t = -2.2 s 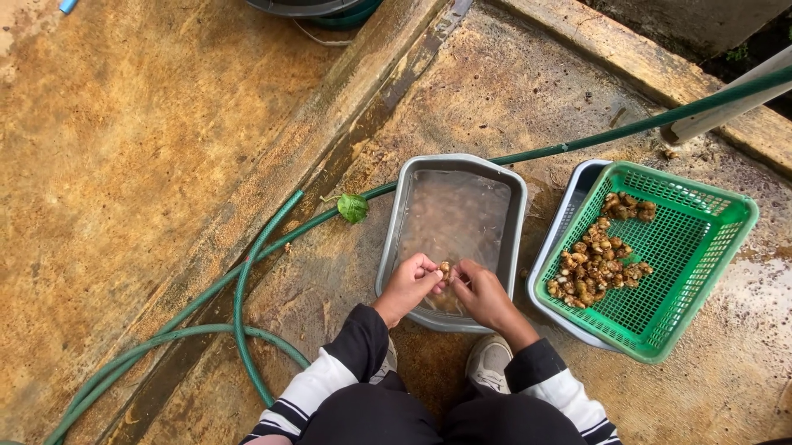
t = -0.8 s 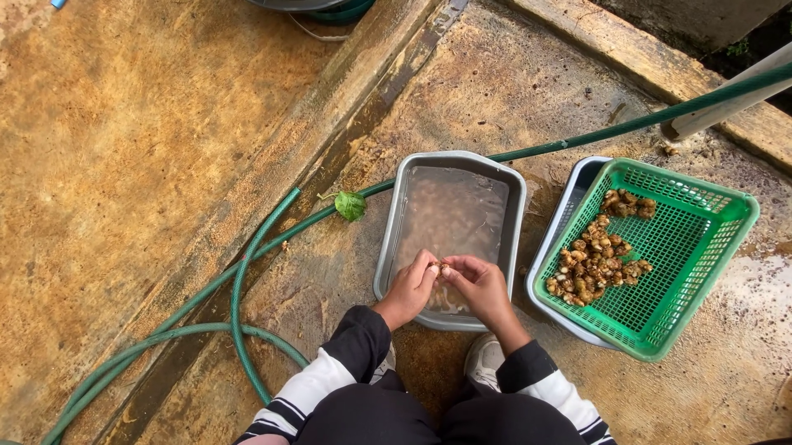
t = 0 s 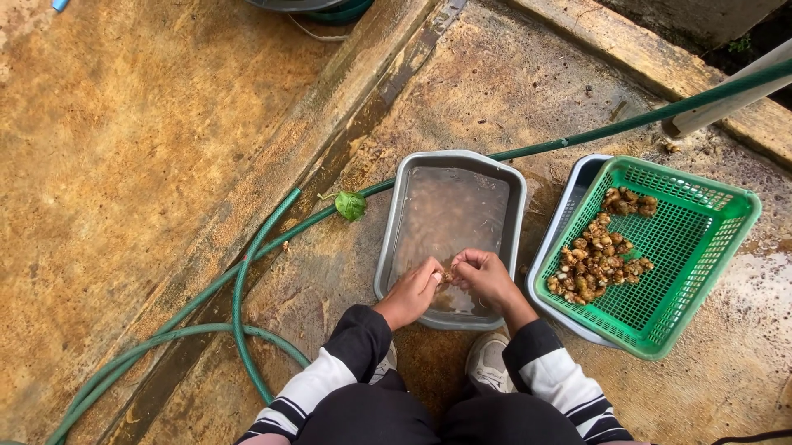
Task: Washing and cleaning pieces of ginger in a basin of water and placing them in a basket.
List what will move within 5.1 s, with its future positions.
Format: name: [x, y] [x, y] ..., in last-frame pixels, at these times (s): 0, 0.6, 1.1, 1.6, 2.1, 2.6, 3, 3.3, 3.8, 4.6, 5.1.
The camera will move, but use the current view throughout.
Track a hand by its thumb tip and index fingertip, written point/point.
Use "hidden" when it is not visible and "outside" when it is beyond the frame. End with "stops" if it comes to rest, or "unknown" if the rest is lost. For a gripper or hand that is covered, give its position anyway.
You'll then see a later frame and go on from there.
small knobby ginger piece: [445, 274] [429, 267] [430, 274] [436, 275] [429, 277] [429, 281] [432, 279] [437, 280] [426, 278] hidden hidden
left hand: [438, 275]/[437, 275] [425, 272]/[428, 268] [427, 274]/[426, 275] [428, 272]/[430, 274] [425, 271]/[422, 275] [425, 274]/[421, 279] [428, 276]/[424, 281] [431, 272]/[431, 275] [415, 280]/[419, 275] [416, 302]/[421, 279] [417, 285]/[419, 275]
right hand: [455, 266]/[452, 271] [437, 267]/[435, 259] [430, 277]/[430, 272] [453, 262]/[451, 267] [435, 279]/[433, 273] [436, 279]/[439, 279] [438, 283]/[445, 285] [452, 265]/[453, 273] [436, 276]/[433, 261] [576, 264]/[604, 235] [446, 298]/[446, 289]

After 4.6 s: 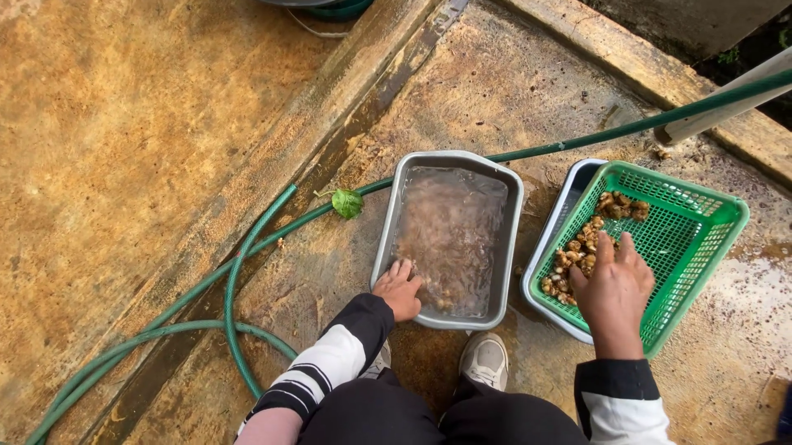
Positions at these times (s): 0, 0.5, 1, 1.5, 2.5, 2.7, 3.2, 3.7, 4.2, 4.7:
handful of ginger pieces: hidden hidden hidden [438, 268] [430, 270] [421, 275] [439, 269] [442, 269] [432, 271] [446, 266]
left hand: [413, 300]/[418, 278] [415, 283]/[417, 274] [415, 281]/[421, 278] [415, 242]/[433, 252] [413, 252]/[426, 257] [414, 259]/[423, 260] [440, 265]/[442, 268] [437, 266]/[441, 266] [418, 249]/[441, 254] [431, 249]/[438, 246]
right hand: [573, 265]/[601, 237] [443, 297]/[443, 288] [448, 295]/[449, 296] [462, 245]/[431, 241] [447, 259]/[431, 255] [450, 259]/[437, 253] [453, 262]/[449, 263] [459, 261]/[456, 251] [471, 254]/[466, 246] [457, 248]/[441, 255]

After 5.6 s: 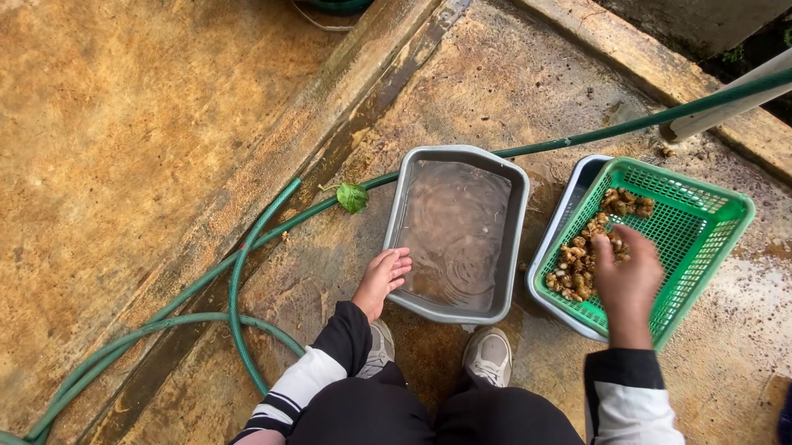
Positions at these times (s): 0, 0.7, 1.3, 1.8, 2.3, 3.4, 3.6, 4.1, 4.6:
left hand: [394, 252]/[408, 252] [391, 258]/[404, 253] [408, 252]/[423, 251] [441, 253]/[446, 236] [426, 246]/[426, 242] [436, 256]/[439, 254] stops
right hand: [599, 239]/[612, 230] [448, 277]/[438, 264] [463, 245]/[449, 240] [481, 236]/[445, 229] [456, 248]/[438, 239] [446, 260]/[447, 248] [448, 263]/[446, 257] [450, 264]/[442, 245] [453, 263]/[450, 264]

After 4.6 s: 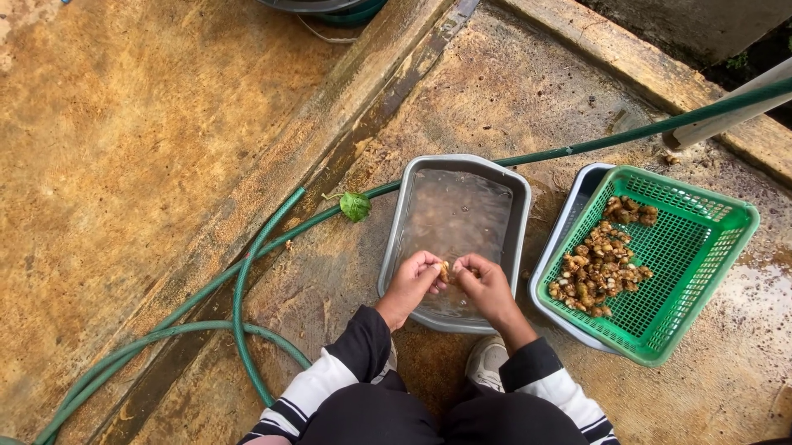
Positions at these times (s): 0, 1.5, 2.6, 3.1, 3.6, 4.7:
handful of ginger pieces: [448, 271] [462, 264] [442, 272] [443, 271] [467, 260] [592, 259]
left hand: [439, 268]/[444, 268] [412, 253]/[418, 259] [446, 273]/[442, 281] [443, 272]/[439, 282] [421, 254]/[420, 241] [423, 251]/[423, 220]
right hand: [455, 272]/[452, 273] [471, 243]/[451, 259] [446, 261]/[438, 267] [437, 271]/[435, 266] [506, 234]/[459, 229] [639, 231]/[592, 230]

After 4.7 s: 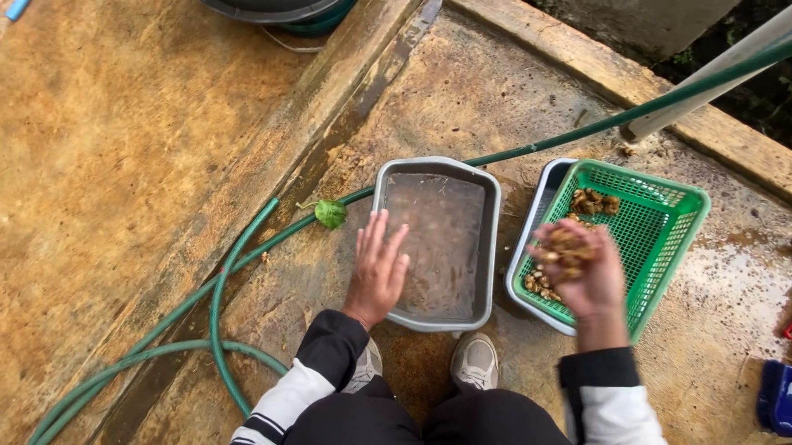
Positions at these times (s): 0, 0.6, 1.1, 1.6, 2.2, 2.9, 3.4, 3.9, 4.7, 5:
handful of ginger pieces: hidden hidden hidden [410, 269] [418, 281] [415, 281] [420, 277] [421, 274] [401, 281] [400, 283]
small rounded ginger piece: hidden hidden hidden hidden hidden hidden [453, 270] [454, 272] [634, 256] [616, 259]
left hand: [403, 254]/[401, 224] [399, 274]/[402, 257] [387, 273]/[392, 262] [384, 247]/[409, 246] [408, 264]/[414, 264] [399, 263]/[400, 270] [425, 280]/[415, 277] [417, 272]/[412, 286] [397, 255]/[416, 265] [393, 251]/[424, 263]
right hand: [606, 222]/[564, 224] [427, 285]/[410, 259] [433, 300]/[424, 277] [441, 248]/[408, 243] [432, 261]/[416, 259] [433, 259]/[421, 265] [429, 264]/[424, 268] [428, 270]/[425, 272] [416, 276]/[407, 268] [416, 271]/[413, 266]

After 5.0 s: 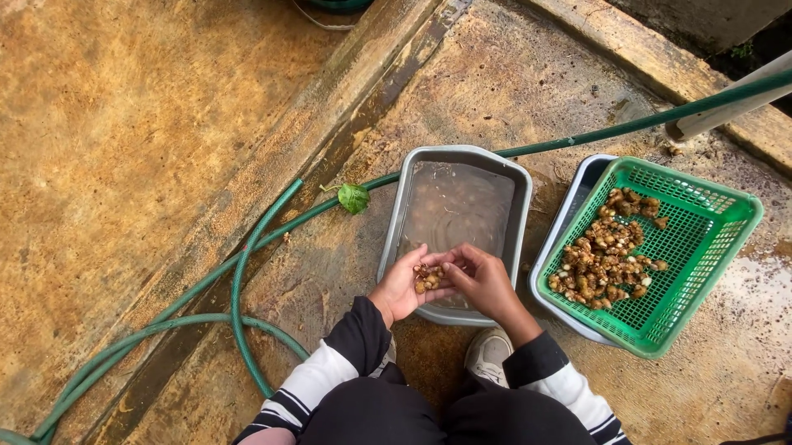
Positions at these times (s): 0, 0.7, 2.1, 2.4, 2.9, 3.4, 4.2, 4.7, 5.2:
left hand: [423, 244]/[453, 259] [418, 245]/[440, 267] [447, 276]/[449, 272] [445, 275]/[445, 269] [448, 275]/[448, 271] [446, 274]/[441, 270] [444, 269]/[439, 271] [411, 241]/[441, 255] [424, 254]/[444, 249]
right hand: [446, 266]/[443, 261] [445, 269]/[446, 265] [455, 269]/[453, 275] [461, 265]/[456, 256] [455, 273]/[460, 277] [450, 279]/[445, 272] [470, 274]/[458, 250] [472, 262]/[463, 260] [448, 267]/[448, 256]

